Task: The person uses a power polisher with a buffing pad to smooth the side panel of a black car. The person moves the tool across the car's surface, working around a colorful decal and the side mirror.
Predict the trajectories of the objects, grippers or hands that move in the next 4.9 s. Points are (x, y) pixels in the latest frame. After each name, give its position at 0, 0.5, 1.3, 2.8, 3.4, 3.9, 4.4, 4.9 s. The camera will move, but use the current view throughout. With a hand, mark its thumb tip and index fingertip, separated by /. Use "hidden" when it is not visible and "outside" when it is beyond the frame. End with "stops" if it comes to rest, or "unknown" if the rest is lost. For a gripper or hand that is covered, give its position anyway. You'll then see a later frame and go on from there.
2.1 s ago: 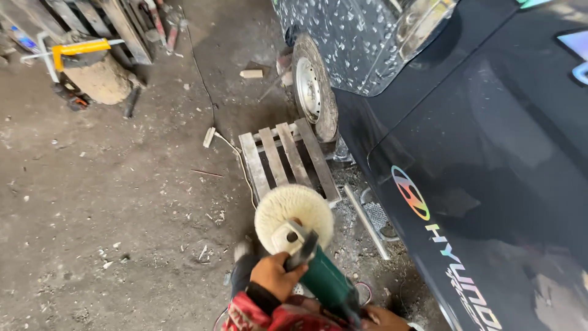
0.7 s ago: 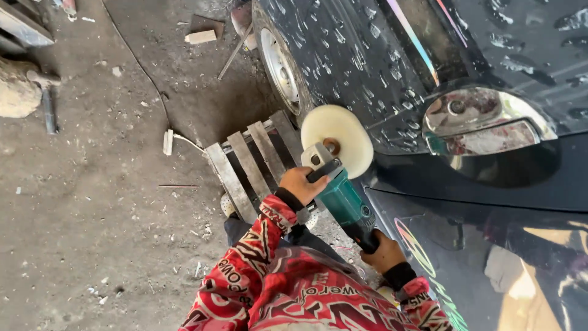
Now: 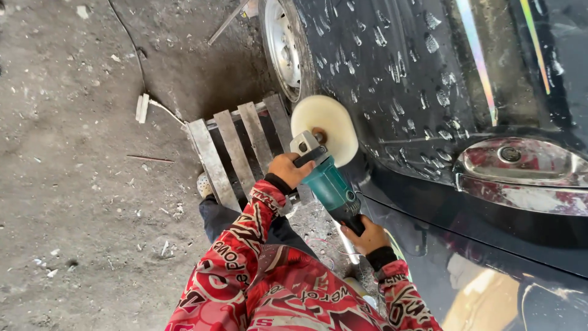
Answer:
teal power polisher with buffing pad: (323, 167) (333, 164) (332, 174) (359, 176) (341, 179) (340, 171) (344, 184) (349, 176)
left hand: (311, 165)/(303, 167) (322, 179)/(309, 181) (317, 180)/(306, 185) (361, 220)/(337, 218) (345, 214)/(325, 212) (354, 220)/(330, 218) (358, 223)/(338, 226) (358, 224)/(334, 225)
right hand: (342, 230)/(354, 224) (350, 231)/(364, 229) (353, 247)/(367, 229) (371, 254)/(378, 241) (367, 252)/(376, 246) (369, 244)/(372, 228) (369, 257)/(373, 247) (368, 254)/(372, 240)

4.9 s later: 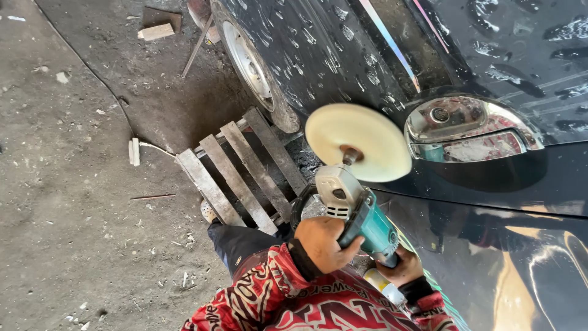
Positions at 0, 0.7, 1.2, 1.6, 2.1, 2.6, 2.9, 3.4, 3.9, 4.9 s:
teal power polisher with buffing pad: (354, 186) (323, 155) (323, 159) (316, 150) (329, 166) (312, 150) (296, 132) (325, 167) (306, 140) (292, 119)
left hand: (360, 240)/(336, 241) (317, 184)/(305, 185) (313, 174)/(303, 177) (306, 159)/(297, 163) (319, 186)/(309, 186) (300, 163)/(291, 167) (286, 146)/(277, 151) (317, 188)/(306, 189) (295, 169)/(283, 172) (286, 151)/(272, 154)
right hand: (377, 262)/(382, 247) (365, 218)/(369, 200) (353, 223)/(359, 203) (352, 210)/(356, 192) (362, 231)/(367, 214) (343, 215)/(352, 200) (326, 197)/(334, 183) (346, 231)/(356, 222) (316, 202)/(326, 191) (306, 171)/(316, 163)

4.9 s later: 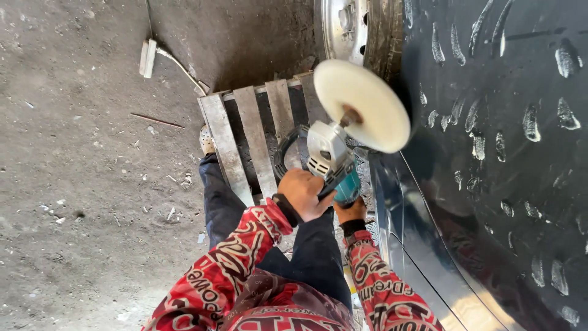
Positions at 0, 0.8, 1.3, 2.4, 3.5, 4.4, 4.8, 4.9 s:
teal power polisher with buffing pad: (340, 143) (344, 132) (360, 202) (351, 185) (331, 180) (310, 158) (333, 201) (331, 197)
left hand: (332, 193)/(315, 193) (337, 189)/(316, 189) (354, 255)/(337, 245) (341, 234)/(327, 226) (320, 224)/(309, 222) (307, 197)/(299, 185) (336, 269)/(322, 260) (337, 267)/(324, 258)
right hand: (334, 197)/(348, 190) (336, 200)/(350, 190) (358, 259)/(369, 255) (348, 247)/(360, 245) (341, 240)/(355, 230) (318, 220)/(336, 210) (319, 256)/(336, 249) (319, 254)/(335, 247)

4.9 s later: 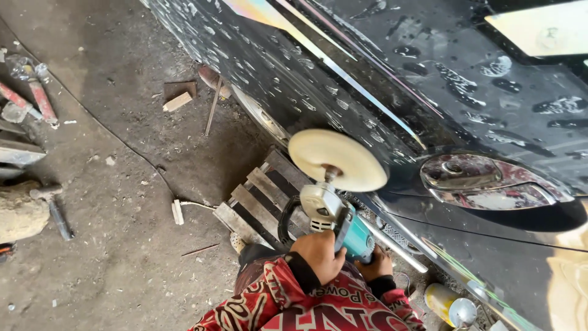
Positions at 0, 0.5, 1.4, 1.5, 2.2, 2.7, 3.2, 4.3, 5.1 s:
teal power polisher with buffing pad: (334, 200) (288, 176) (305, 177) (295, 170) (314, 191) (277, 157) (327, 194) (331, 200) (345, 195)
left hand: (345, 251)/(330, 248) (306, 210)/(291, 212) (334, 230)/(316, 232) (327, 221)/(306, 221) (270, 194)/(275, 184) (238, 179)/(243, 165) (280, 216)/(285, 193) (284, 221)/(288, 199) (294, 225)/(306, 207)
right hand: (356, 260)/(369, 247) (328, 234)/(334, 223) (333, 235)/(339, 222) (327, 232)/(332, 220) (334, 256)/(343, 243) (323, 230)/(332, 219) (333, 261)/(341, 245) (339, 270)/(344, 257) (381, 291)/(391, 278)

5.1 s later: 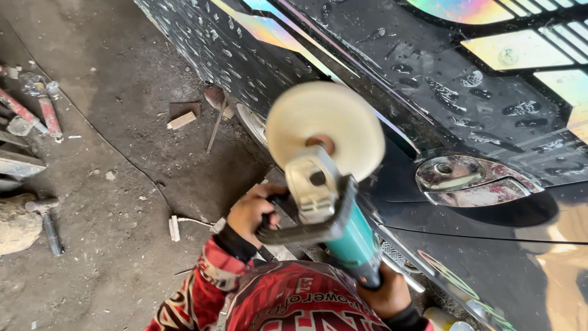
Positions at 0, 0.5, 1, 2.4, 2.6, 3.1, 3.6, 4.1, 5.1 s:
teal power polisher with buffing pad: (324, 184) (321, 175) (250, 109) (312, 184) (326, 195) (341, 216) (351, 229) (371, 235) (334, 203)
left hand: (269, 206)/(282, 190) (265, 204)/(268, 201) (196, 134)/(203, 120) (279, 197)/(283, 202) (287, 202)/(297, 196) (306, 215)/(312, 212) (312, 226)/(317, 224) (327, 228)/(333, 224) (306, 212)/(311, 208)
right hand: (358, 283)/(369, 271) (355, 276)/(367, 258) (303, 206)/(311, 191) (361, 261)/(369, 241) (371, 274)/(382, 263) (380, 278)/(394, 271) (387, 287)/(400, 277) (404, 294)/(414, 279) (382, 265)/(391, 255)

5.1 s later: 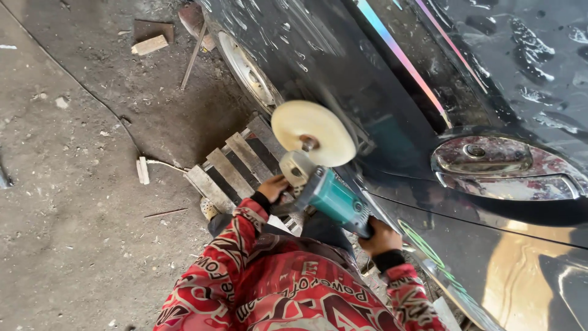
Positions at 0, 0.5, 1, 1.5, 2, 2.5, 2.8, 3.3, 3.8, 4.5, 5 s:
teal power polisher with buffing pad: (317, 172) (313, 151) (300, 139) (304, 127) (285, 118) (408, 177) (369, 158) (366, 144) (379, 183) (330, 137) (366, 171)
left hand: (287, 179)/(292, 175) (260, 147)/(278, 149) (243, 129)/(266, 134) (243, 118)/(258, 124) (234, 114)/(252, 124) (356, 175)/(357, 162) (323, 168)/(328, 151) (321, 144)/(329, 130) (357, 153)/(355, 159) (319, 107)/(313, 110) (363, 141)/(357, 142)
right hand: (359, 235)/(368, 226) (347, 231)/(359, 214) (338, 227)/(350, 208) (334, 223)/(350, 203) (328, 209)/(339, 193) (394, 246)/(416, 243) (374, 230)/(388, 220) (347, 196)/(372, 192) (330, 201)/(343, 195) (294, 163)/(316, 172) (330, 188)/(344, 201)

